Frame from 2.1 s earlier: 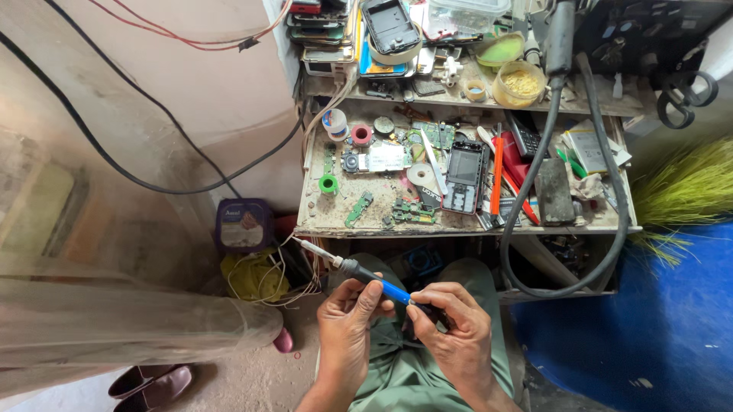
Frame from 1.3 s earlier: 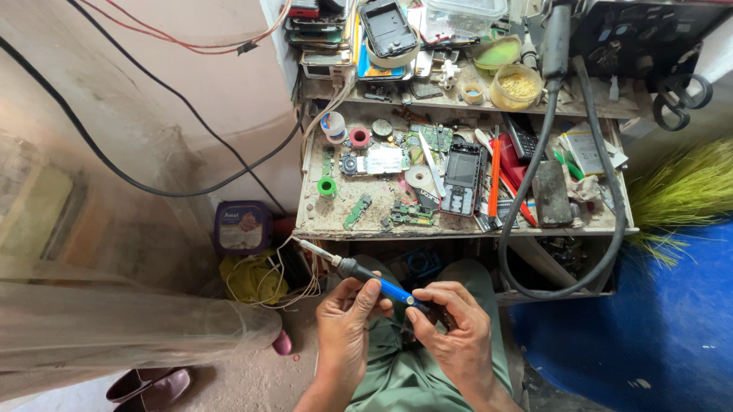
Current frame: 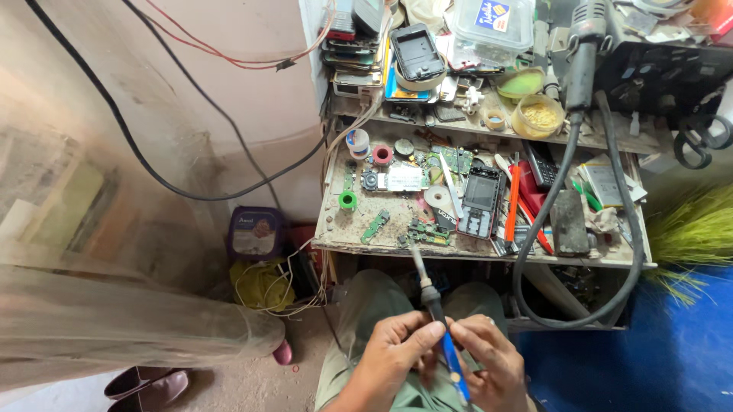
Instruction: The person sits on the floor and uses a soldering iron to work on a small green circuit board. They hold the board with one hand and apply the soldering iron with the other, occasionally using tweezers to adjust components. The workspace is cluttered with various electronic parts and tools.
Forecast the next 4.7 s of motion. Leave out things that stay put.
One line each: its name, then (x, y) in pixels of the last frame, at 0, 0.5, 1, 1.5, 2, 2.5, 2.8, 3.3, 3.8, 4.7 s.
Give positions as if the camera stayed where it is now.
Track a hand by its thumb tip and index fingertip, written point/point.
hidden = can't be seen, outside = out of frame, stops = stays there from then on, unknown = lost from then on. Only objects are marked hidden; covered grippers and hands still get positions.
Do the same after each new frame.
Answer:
blue and black soldering iron: (436, 312) (490, 266) (447, 269) (433, 258) stops
left hand: (436, 327)/(448, 336) (382, 252)/(371, 238) (377, 234)/(364, 233) (373, 233)/(365, 226) stops
right hand: (449, 353)/(457, 328) (515, 294)/(519, 272) (433, 266)/(442, 249) (424, 259)/(429, 241) stops

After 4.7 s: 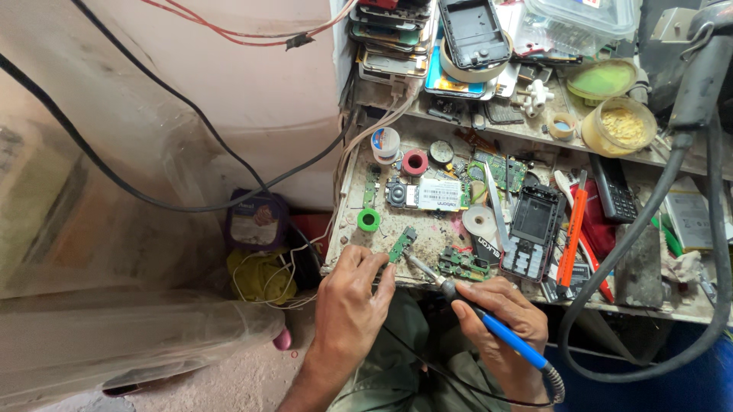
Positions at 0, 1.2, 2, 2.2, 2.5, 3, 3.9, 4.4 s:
right hand: (454, 307)/(463, 283) (454, 305)/(461, 281) (455, 307)/(462, 283) (459, 303)/(469, 283) (456, 305)/(467, 285) (456, 304)/(465, 284) (450, 315)/(475, 307) (446, 311)/(472, 302)

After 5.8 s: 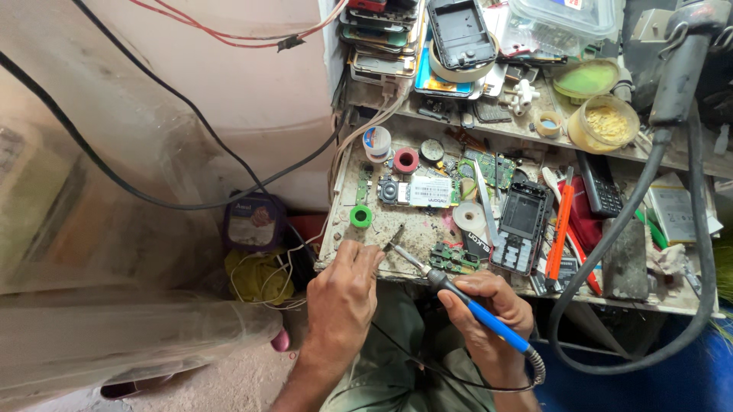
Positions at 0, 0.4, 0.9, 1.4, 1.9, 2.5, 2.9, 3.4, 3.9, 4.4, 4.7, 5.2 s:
blue and black soldering iron: (456, 294) (456, 292) (458, 292) (453, 296) (464, 295) (462, 310) (459, 309) (462, 307) (463, 308) (469, 309) (487, 312) (467, 305)
left hand: (380, 258)/(376, 253) (382, 257)/(375, 255) (377, 250)/(369, 255) (376, 252)/(369, 256) (385, 256)/(375, 253) (390, 260)/(376, 251) (388, 259)/(375, 250) (388, 259)/(375, 252) (389, 259)/(375, 252) (389, 260)/(377, 253) (396, 265)/(378, 255) (396, 262)/(385, 261)
right hand: (445, 297)/(460, 286) (447, 297)/(461, 286) (447, 296)/(463, 285) (441, 299)/(458, 290) (455, 296)/(470, 288) (449, 308)/(470, 303) (448, 306)/(468, 303) (453, 303)/(472, 302) (453, 305)/(472, 302) (459, 303)/(478, 301) (478, 310)/(496, 307) (459, 304)/(475, 298)

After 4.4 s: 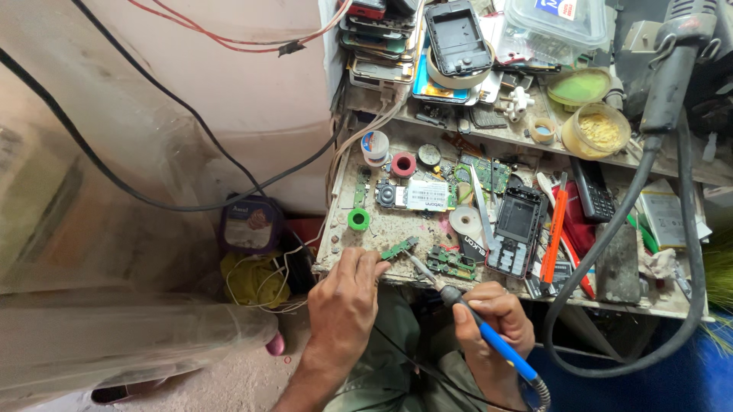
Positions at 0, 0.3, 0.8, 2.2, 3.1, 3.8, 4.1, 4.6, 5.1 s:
blue and black soldering iron: (466, 312) (484, 316) (464, 308) (480, 304) (512, 370) (526, 361) (510, 356) (521, 365) (513, 352)
right hand: (456, 306)/(475, 305) (475, 313)/(493, 310) (456, 307)/(472, 302) (471, 301)/(485, 298) (501, 376)/(531, 375) (518, 365)/(538, 362) (492, 353)/(522, 354) (513, 368)/(536, 368) (501, 358)/(527, 353)

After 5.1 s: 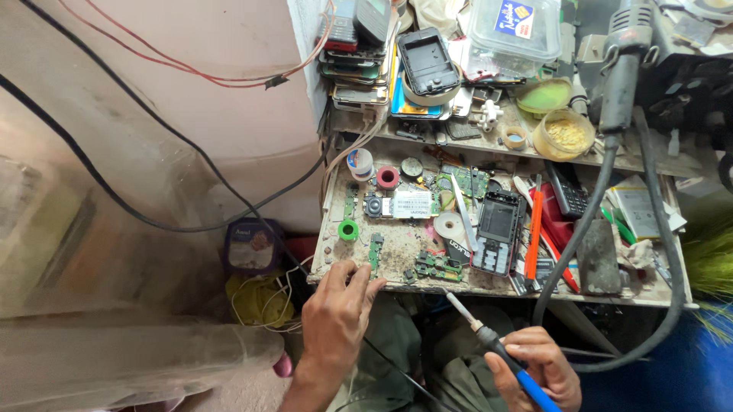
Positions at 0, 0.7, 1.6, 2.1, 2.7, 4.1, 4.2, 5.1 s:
blue and black soldering iron: (498, 349) (493, 327) (447, 291) (447, 289) (446, 288) (446, 289) (445, 289) (468, 298)
right hand: (488, 356)/(511, 348) (490, 332)/(499, 316) (440, 289)/(444, 275) (440, 287)/(442, 275) (439, 287)/(441, 275) (437, 289)/(441, 276) (437, 289)/(441, 275) (458, 307)/(473, 288)

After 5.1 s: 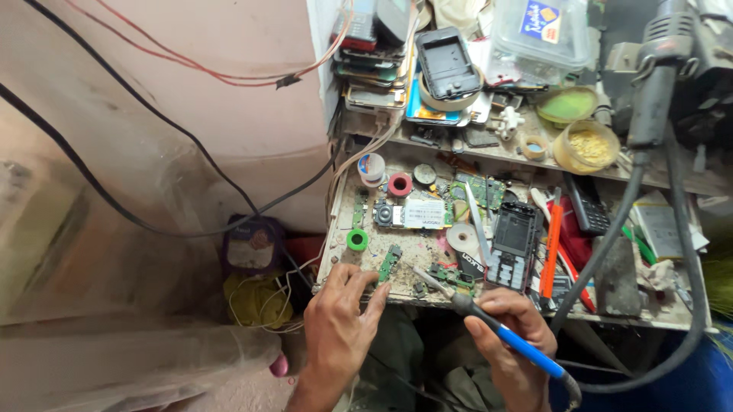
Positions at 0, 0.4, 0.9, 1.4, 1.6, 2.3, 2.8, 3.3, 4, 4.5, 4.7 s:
blue and black soldering iron: (482, 316) (494, 344) (381, 329) (319, 316) (323, 308) (358, 244) (416, 164) (419, 145) (418, 141) (357, 259) (354, 283)
orange utility knife: (552, 248) (552, 248) (552, 248) (552, 248) (552, 248) (537, 221) (476, 185) (476, 184) (476, 186) (468, 287) (458, 295)
left hand: (386, 288)/(373, 277) (386, 335)/(378, 327) (394, 361)/(396, 338) (335, 330)/(332, 318) (343, 323)/(340, 309) (381, 265)/(382, 263) (428, 182)/(421, 176) (427, 164)/(411, 169) (426, 158)/(412, 155) (373, 274)/(369, 261) (375, 294)/(365, 281)
right hand: (471, 324)/(487, 306) (474, 362)/(489, 339) (495, 324)/(507, 304) (626, 270)/(631, 261) (609, 281)/(613, 272) (548, 244)/(555, 218) (482, 190)/(483, 175) (478, 186)/(478, 171) (481, 189)/(479, 176) (482, 307)/(478, 283) (469, 317)/(466, 295)

